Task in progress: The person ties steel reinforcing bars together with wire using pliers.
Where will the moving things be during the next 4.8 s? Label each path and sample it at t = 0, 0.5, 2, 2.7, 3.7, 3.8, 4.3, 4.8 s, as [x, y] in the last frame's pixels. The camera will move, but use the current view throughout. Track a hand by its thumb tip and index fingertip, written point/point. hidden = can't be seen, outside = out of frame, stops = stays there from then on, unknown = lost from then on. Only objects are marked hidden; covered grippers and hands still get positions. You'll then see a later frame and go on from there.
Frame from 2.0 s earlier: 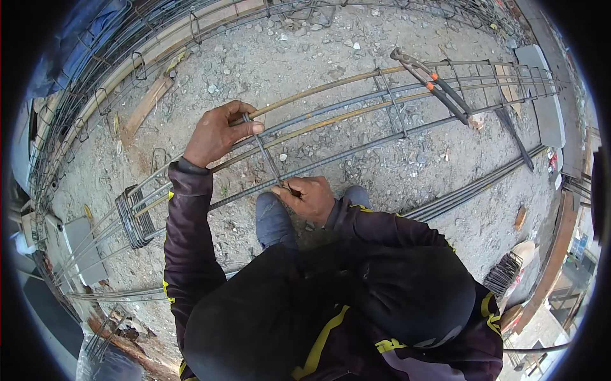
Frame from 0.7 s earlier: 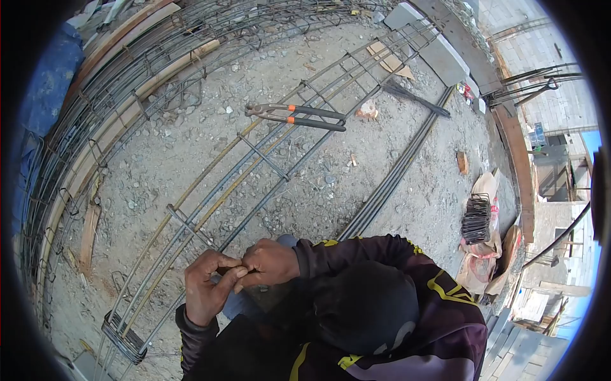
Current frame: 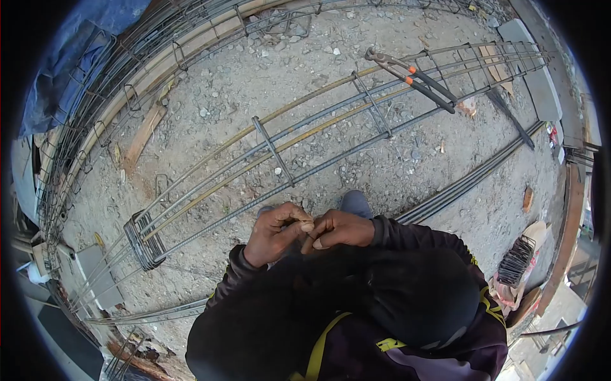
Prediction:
thin dark tie wire: [311, 227] [302, 225] [288, 207] [291, 221] [298, 197] stops
left hand: [307, 226]/[309, 223] [303, 225]/[303, 221] [281, 205]/[277, 204] [288, 212]/[285, 211] [294, 191]/[277, 181] [295, 189]/[278, 180] [294, 186]/[280, 181] [292, 187]/[280, 189]
right hand: [319, 247]/[305, 251] [306, 250]/[302, 251] [299, 196]/[320, 130] [296, 233]/[287, 242] [293, 199]/[288, 200] [293, 198]/[288, 199] [297, 200]/[293, 202] [305, 212]/[298, 179]

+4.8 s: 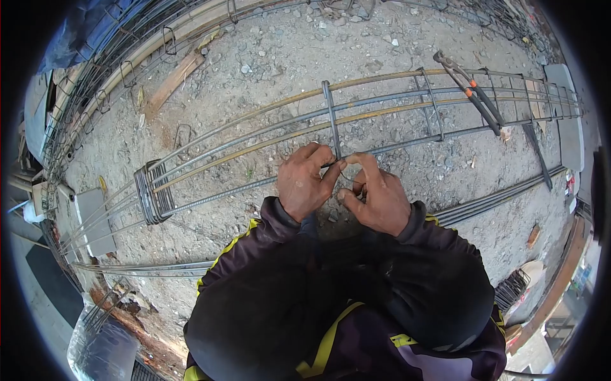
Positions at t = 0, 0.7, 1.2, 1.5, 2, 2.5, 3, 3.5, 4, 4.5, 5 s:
thin dark tie wire: [346, 177] [344, 171] [344, 156] [351, 147] [336, 139] [344, 140] [355, 165] [348, 168] [340, 167] [333, 159] [340, 168]
left hand: [340, 165]/[328, 163] [337, 173]/[335, 159] [337, 166]/[327, 164] [339, 164]/[326, 163] [339, 162]/[325, 162] [344, 162]/[329, 162] [343, 165]/[330, 163] [342, 163]/[333, 163] [332, 170]/[330, 170] [336, 143]/[327, 152] [339, 151]/[333, 148]
right hand: [349, 194]/[348, 158] [353, 183]/[346, 173] [355, 165]/[346, 146] [378, 155]/[357, 143] [361, 162]/[353, 141] [346, 164]/[345, 149] [355, 168]/[352, 159] [350, 175]/[343, 164] [344, 179]/[351, 176] [336, 167]/[350, 172] [337, 170]/[347, 173]

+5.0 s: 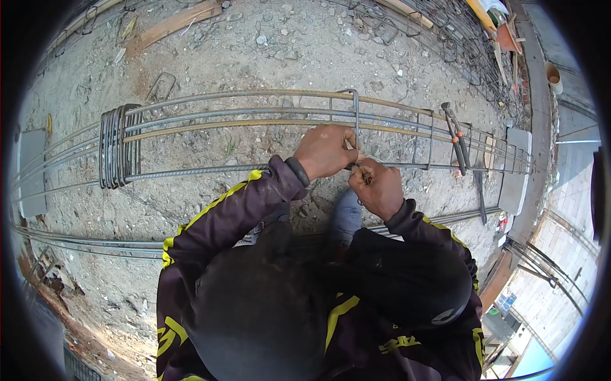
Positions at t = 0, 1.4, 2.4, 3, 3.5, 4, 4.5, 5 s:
pliers with orange and black handles: [457, 137] [457, 137] [456, 135] [408, 193] [399, 189] [395, 190] [367, 219] [348, 219]
thin dark tie wire: [359, 170] [359, 164] [369, 186] [369, 186] [367, 190] [362, 190] [344, 191] [322, 194]
right hand: [354, 171]/[361, 176] [367, 165]/[366, 164] [453, 156]/[463, 132] [422, 218]/[414, 198] [419, 219]/[407, 190] [414, 221]/[416, 206] [359, 248]/[361, 249] [340, 233]/[346, 225]

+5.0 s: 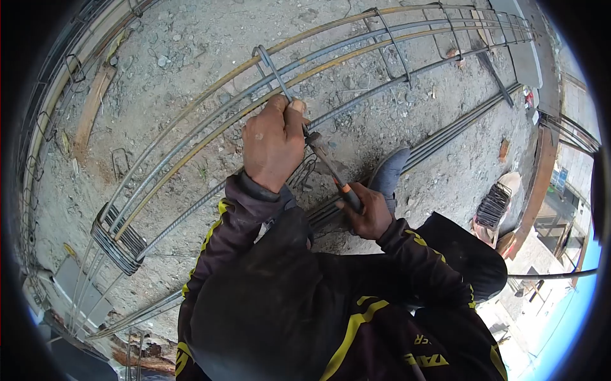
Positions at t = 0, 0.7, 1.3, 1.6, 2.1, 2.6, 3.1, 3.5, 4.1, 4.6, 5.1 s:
pliers with orange and black handles: [343, 185] [354, 184] [359, 186] [364, 189] [360, 192] [363, 181] [350, 185] [355, 207] [351, 191] [340, 206] [339, 196]
thin dark tie wire: [305, 168] [298, 168] [299, 169] [303, 171] [307, 173] [336, 162] [341, 156] [330, 169] [316, 177] [345, 155] [334, 160]
left hand: [299, 103]/[297, 119] [300, 65]/[266, 79] [299, 67]/[281, 78] [296, 69]/[282, 77] [299, 71]/[286, 78] [298, 65]/[280, 78] [301, 66]/[282, 80] [303, 69]/[284, 82] [301, 70]/[281, 81] [304, 68]/[284, 77] [303, 65]/[283, 77]
right hand: [340, 205]/[345, 190] [349, 214]/[353, 199] [347, 212]/[357, 198] [350, 217]/[357, 203] [344, 222]/[351, 206] [379, 224]/[384, 192] [345, 208]/[353, 195] [355, 252]/[347, 251] [366, 222]/[368, 218] [363, 260]/[360, 248] [367, 216]/[354, 219]

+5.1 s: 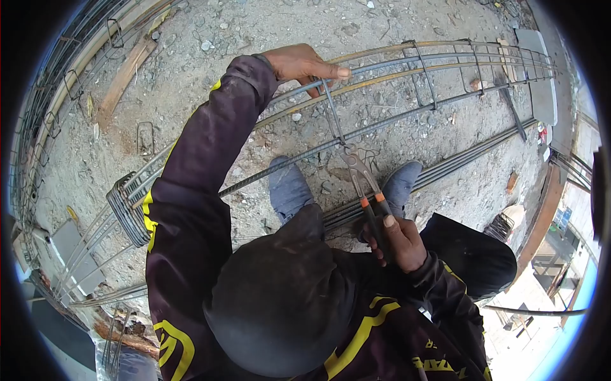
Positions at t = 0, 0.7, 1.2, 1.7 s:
thin dark tie wire: [361, 167] [344, 175] [363, 161] [356, 174]
left hand: [351, 77]/[326, 83] [353, 76]/[330, 77] [349, 68]/[322, 40] [342, 199]/[349, 163]
right hand: [386, 220]/[372, 222] [395, 227]/[397, 203] [376, 250]/[374, 209] [397, 231]/[368, 223]

